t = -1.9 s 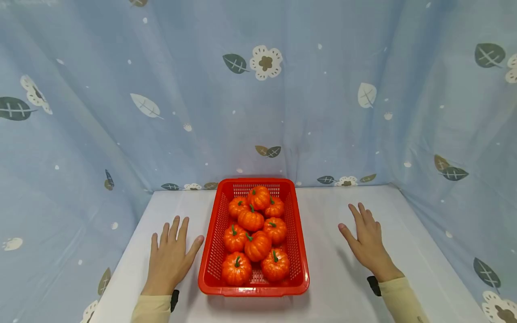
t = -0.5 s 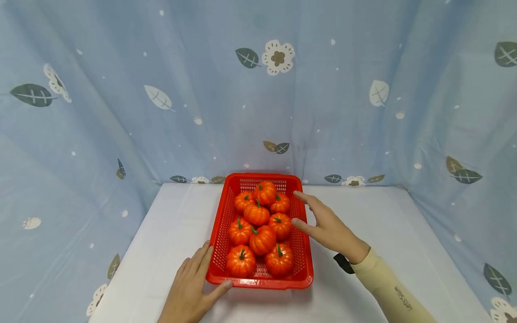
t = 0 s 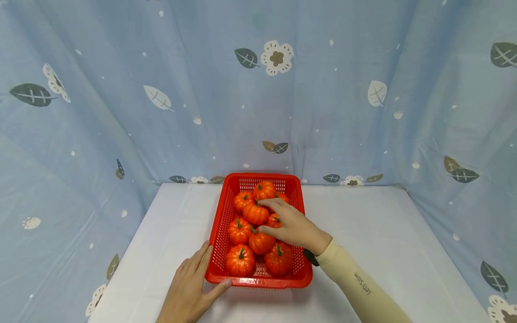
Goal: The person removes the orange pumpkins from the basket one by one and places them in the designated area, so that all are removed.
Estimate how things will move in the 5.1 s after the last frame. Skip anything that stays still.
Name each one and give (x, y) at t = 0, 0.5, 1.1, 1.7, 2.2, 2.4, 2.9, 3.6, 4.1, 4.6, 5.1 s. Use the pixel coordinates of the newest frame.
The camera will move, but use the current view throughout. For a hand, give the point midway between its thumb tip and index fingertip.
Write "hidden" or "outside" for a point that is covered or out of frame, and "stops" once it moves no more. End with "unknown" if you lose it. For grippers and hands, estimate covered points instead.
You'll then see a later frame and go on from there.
small orange pumpkin: (262, 240) (261, 240) (261, 241) (262, 230) (279, 207) (293, 197) (319, 193) (318, 201) stops
right hand: (256, 219) (253, 238) (254, 243) (255, 229) (276, 208) (291, 199) (318, 194) (317, 202) (317, 205) (324, 192) (283, 188)

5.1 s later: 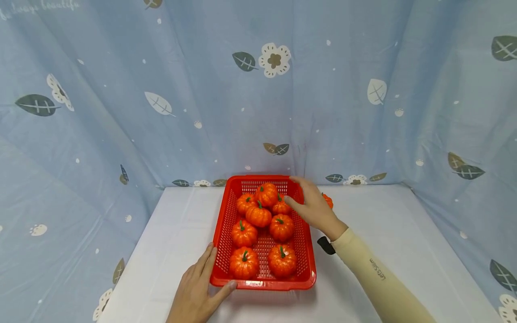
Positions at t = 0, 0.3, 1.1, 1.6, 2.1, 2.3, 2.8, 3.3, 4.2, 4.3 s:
small orange pumpkin: (258, 215) (258, 215) (256, 214) (255, 215) (253, 215) (253, 215) (252, 216) (254, 213) (280, 203) (285, 201)
right hand: (284, 189) (262, 204) (257, 215) (252, 217) (249, 220) (249, 221) (248, 213) (249, 214) (275, 203) (281, 202)

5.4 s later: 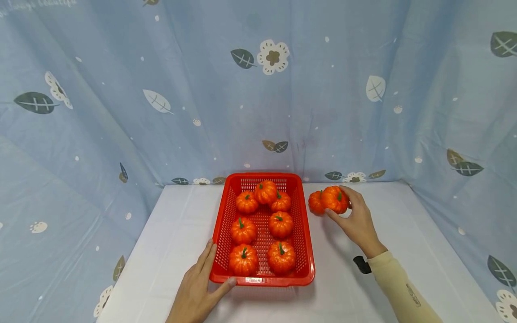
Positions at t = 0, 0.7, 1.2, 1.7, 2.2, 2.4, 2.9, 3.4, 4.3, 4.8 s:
small orange pumpkin: (335, 199) (346, 200) stops
right hand: (333, 199) (345, 201) (343, 201) (343, 203) (342, 203) (341, 202) (342, 203) (341, 202) (315, 181) (282, 172)

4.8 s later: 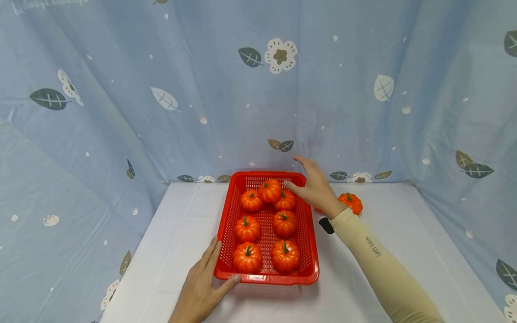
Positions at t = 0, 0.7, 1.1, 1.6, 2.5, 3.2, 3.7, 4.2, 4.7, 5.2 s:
small orange pumpkin: (270, 190) (270, 190) (269, 190) (269, 190) (269, 188) (291, 182) (328, 179) (356, 186) (378, 196) (381, 203)
right hand: (287, 171) (265, 180) (263, 182) (264, 188) (265, 185) (288, 181) (327, 179) (357, 186) (381, 195) (383, 203)

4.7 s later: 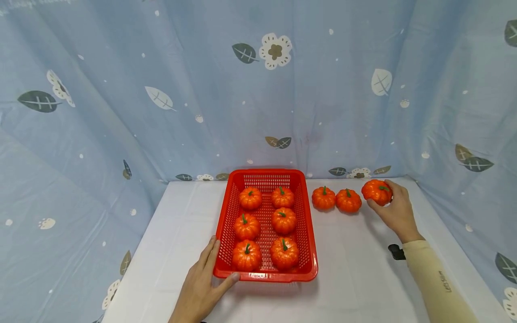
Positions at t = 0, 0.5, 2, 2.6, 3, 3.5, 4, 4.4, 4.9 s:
small orange pumpkin: (376, 192) (380, 199) (375, 203) stops
right hand: (380, 191) (382, 199) (379, 201) (371, 188) (348, 191) (320, 205) (294, 225) (279, 237) (272, 254)

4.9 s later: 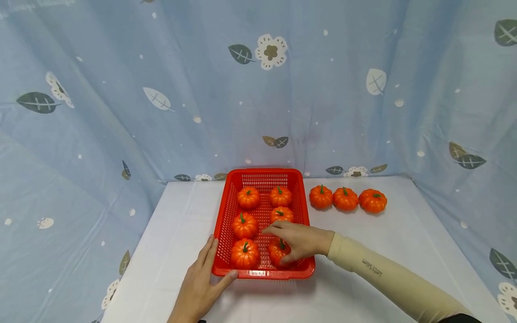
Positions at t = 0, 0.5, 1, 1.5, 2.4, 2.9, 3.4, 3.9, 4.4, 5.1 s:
small orange pumpkin: (282, 252) (281, 253) (280, 253) (278, 250) (288, 221) (312, 207) (345, 199) (373, 199) (393, 199) (407, 195)
right hand: (270, 252) (273, 258) (273, 258) (271, 255) (284, 223) (308, 213) (341, 200) (369, 200) (391, 201) (407, 192)

